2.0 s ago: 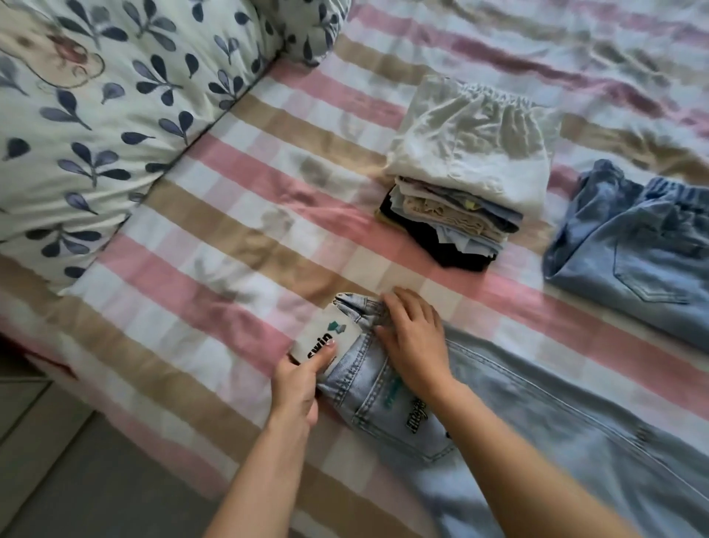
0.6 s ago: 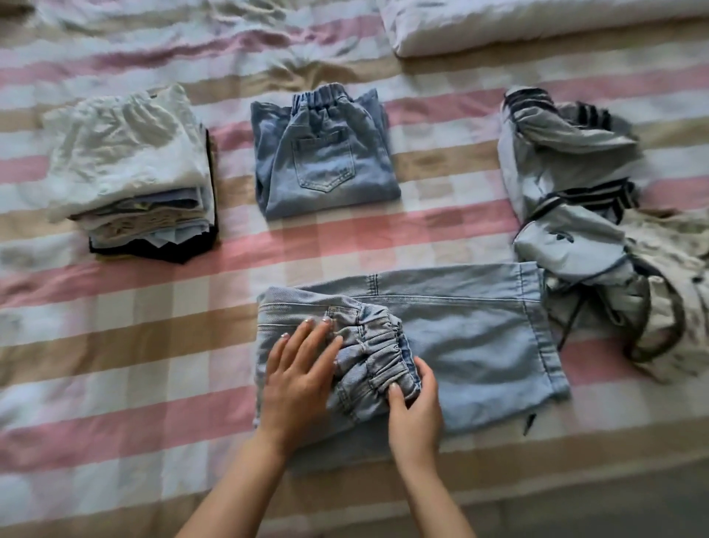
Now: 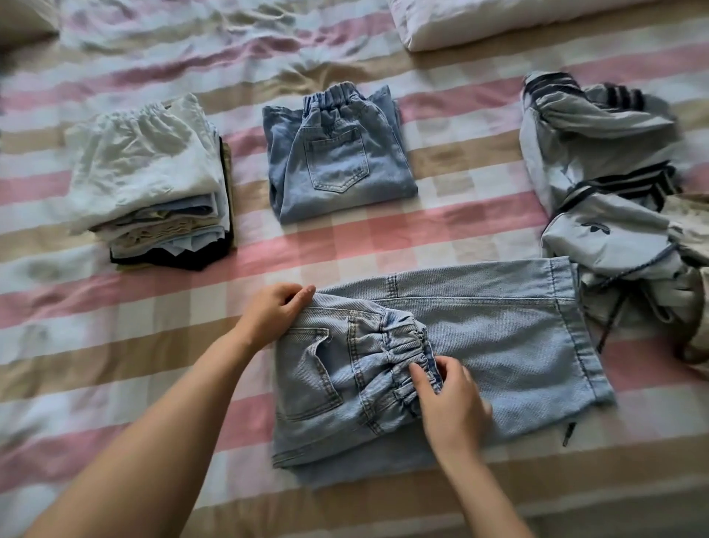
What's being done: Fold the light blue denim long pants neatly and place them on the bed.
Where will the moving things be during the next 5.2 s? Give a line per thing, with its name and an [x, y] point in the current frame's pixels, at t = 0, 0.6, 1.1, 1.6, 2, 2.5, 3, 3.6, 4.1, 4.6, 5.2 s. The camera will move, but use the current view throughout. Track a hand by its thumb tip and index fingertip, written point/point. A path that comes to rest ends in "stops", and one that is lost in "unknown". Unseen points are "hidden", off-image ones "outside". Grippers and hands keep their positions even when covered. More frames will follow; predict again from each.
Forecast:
light blue denim long pants: [432, 355] [438, 347] [426, 357] [470, 345] [467, 360] [372, 368] [369, 366] [367, 368] [356, 290] [345, 126] [336, 112]
left hand: [312, 288]/[301, 312] [343, 327]/[340, 300] [511, 342]/[510, 324] [553, 296]/[556, 259] [516, 274]/[531, 261] [294, 314]/[318, 312] [310, 320]/[317, 295] [333, 346]/[287, 314] [302, 281]/[286, 269] [332, 158]/[343, 173] [320, 121]/[283, 92]
right hand: [413, 359]/[435, 355] [394, 360]/[401, 331] [555, 374]/[570, 353] [585, 381]/[601, 380] [581, 385]/[607, 376] [325, 450]/[333, 425] [330, 429]/[335, 394] [406, 357]/[434, 329] [394, 256]/[398, 236] [327, 87]/[319, 67] [342, 96]/[347, 69]

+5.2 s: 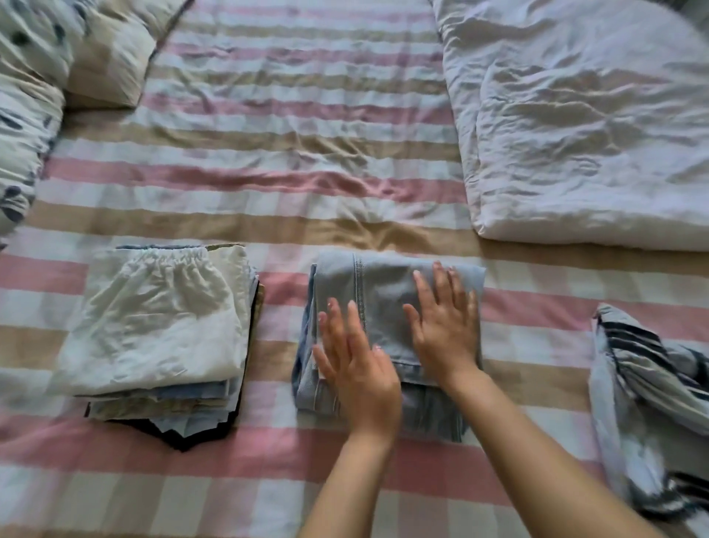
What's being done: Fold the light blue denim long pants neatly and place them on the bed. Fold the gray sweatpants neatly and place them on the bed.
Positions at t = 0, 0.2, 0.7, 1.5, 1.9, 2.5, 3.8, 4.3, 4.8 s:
gray sweatpants with black stripes: [656, 422] [656, 422] [656, 422] [684, 502] outside outside outside outside outside
left hand: [375, 344]/[343, 301] [395, 311]/[387, 272] [544, 409]/[545, 365] [631, 438]/[610, 423] outside outside outside outside [64, 523]/[80, 486]
right hand: [404, 302]/[415, 267] [401, 314]/[419, 279] [572, 400]/[566, 373] outside outside outside outside/[265, 536] outside [518, 469]/[497, 454]

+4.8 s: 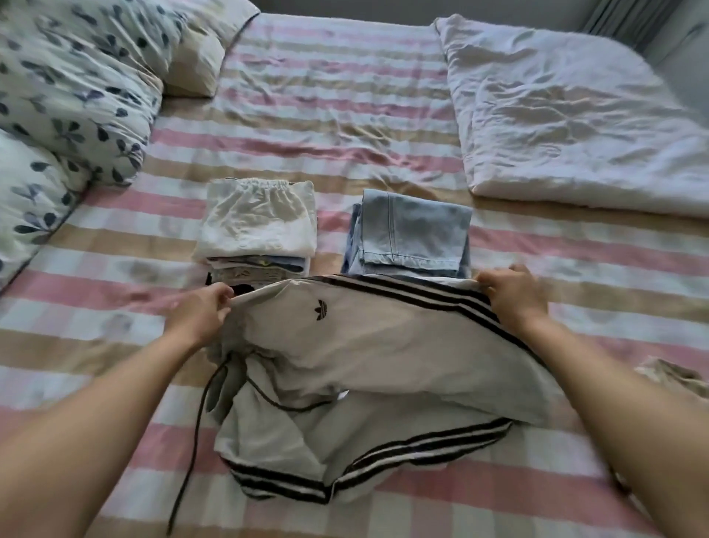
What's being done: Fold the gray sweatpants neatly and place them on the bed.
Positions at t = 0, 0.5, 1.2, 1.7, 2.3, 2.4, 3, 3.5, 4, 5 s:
gray sweatpants with black stripes: [371, 372] [367, 378] [366, 384] [305, 402] [288, 400] [288, 400] [338, 375] [320, 395] [387, 416] [371, 416]
left hand: [227, 308]/[231, 294] [253, 397]/[215, 383] [225, 411]/[202, 384] [97, 428]/[97, 416] [298, 418]/[306, 405] [367, 419]/[377, 409] [448, 312]/[446, 314] [437, 401]/[444, 387] [560, 480]/[570, 443] [423, 373]/[431, 359]
right hand: [490, 285]/[479, 283] [499, 419]/[524, 410] [327, 489]/[325, 495] [216, 512]/[219, 513] [417, 495]/[434, 482] [463, 475]/[479, 465] [500, 337]/[510, 326] [458, 413]/[460, 413] [623, 485]/[637, 478] [520, 383]/[520, 369]

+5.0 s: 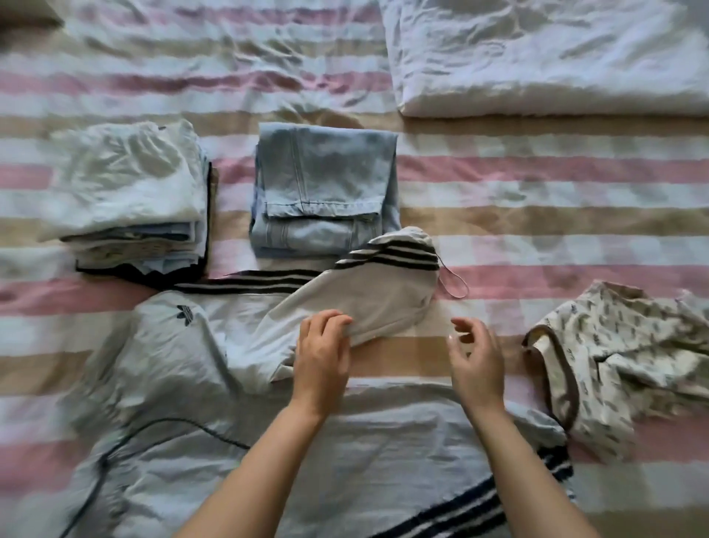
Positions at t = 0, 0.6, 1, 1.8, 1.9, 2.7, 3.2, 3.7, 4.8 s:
gray sweatpants with black stripes: [277, 399] [286, 366] [327, 365] [312, 368] [311, 372] [297, 365] [312, 380] [334, 373] [258, 400]
left hand: [339, 340]/[348, 323] [316, 278]/[315, 276] [329, 275]/[326, 273] [233, 255]/[217, 264] [227, 266]/[218, 264] [89, 487]/[70, 495] [104, 455]/[87, 437] [120, 389]/[101, 391] [264, 455]/[262, 403]
right hand: [449, 334]/[450, 318] [443, 266]/[457, 260] [485, 278]/[496, 264] [477, 260]/[482, 252] [469, 257]/[475, 244] [107, 447]/[121, 462] [173, 430]/[174, 442] [185, 358]/[191, 356] [460, 464]/[478, 444]

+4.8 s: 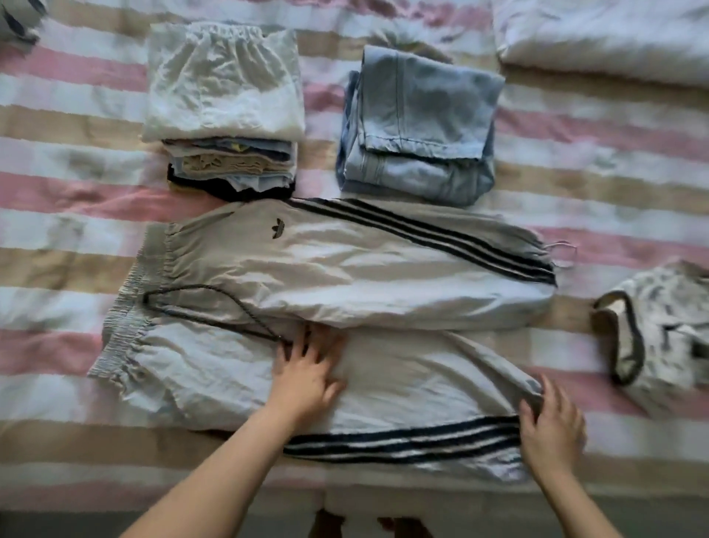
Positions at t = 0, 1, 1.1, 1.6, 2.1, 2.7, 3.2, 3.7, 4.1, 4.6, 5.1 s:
gray sweatpants with black stripes: [338, 327] [363, 329] [362, 326] [375, 274] [362, 262] [373, 268] [370, 358] [354, 349] [295, 366] [266, 370] [276, 375]
left hand: [345, 376]/[342, 330] [152, 409]/[170, 395] [146, 394]/[154, 387] [157, 214]/[159, 225] [202, 192]/[194, 193] [178, 234]/[167, 264] [147, 328]/[128, 329] [122, 354]/[123, 352] [129, 340]/[123, 327] [135, 359]/[128, 348] [138, 374]/[110, 363]
right hand: [524, 405]/[540, 390] [543, 461]/[525, 445] [550, 448]/[537, 440] [618, 254]/[595, 275] [546, 212]/[536, 228] [539, 241]/[534, 270] [550, 346]/[562, 357] [219, 294]/[216, 284] [141, 310]/[161, 314] [129, 327]/[135, 324] [124, 316]/[142, 312]

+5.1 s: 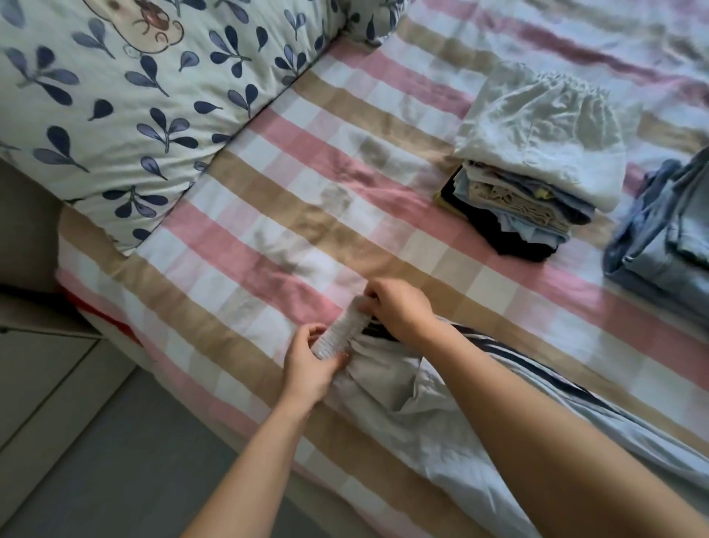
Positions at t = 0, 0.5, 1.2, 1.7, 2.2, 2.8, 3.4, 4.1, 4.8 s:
gray sweatpants with black stripes: [482, 438] [603, 465] [532, 448] [584, 480] outside [490, 417] [472, 404] [502, 426] [592, 452]
left hand: [348, 353]/[328, 328] [516, 388]/[523, 387] outside/[593, 483] outside outside [501, 444]/[500, 415] [543, 449]/[541, 422] [391, 311]/[395, 290] [503, 327]/[521, 331]
right hand: [359, 295]/[370, 299] [550, 397]/[533, 379] outside outside outside outside/[509, 488] [553, 450]/[579, 419] [428, 415]/[429, 380] [471, 353]/[523, 314]

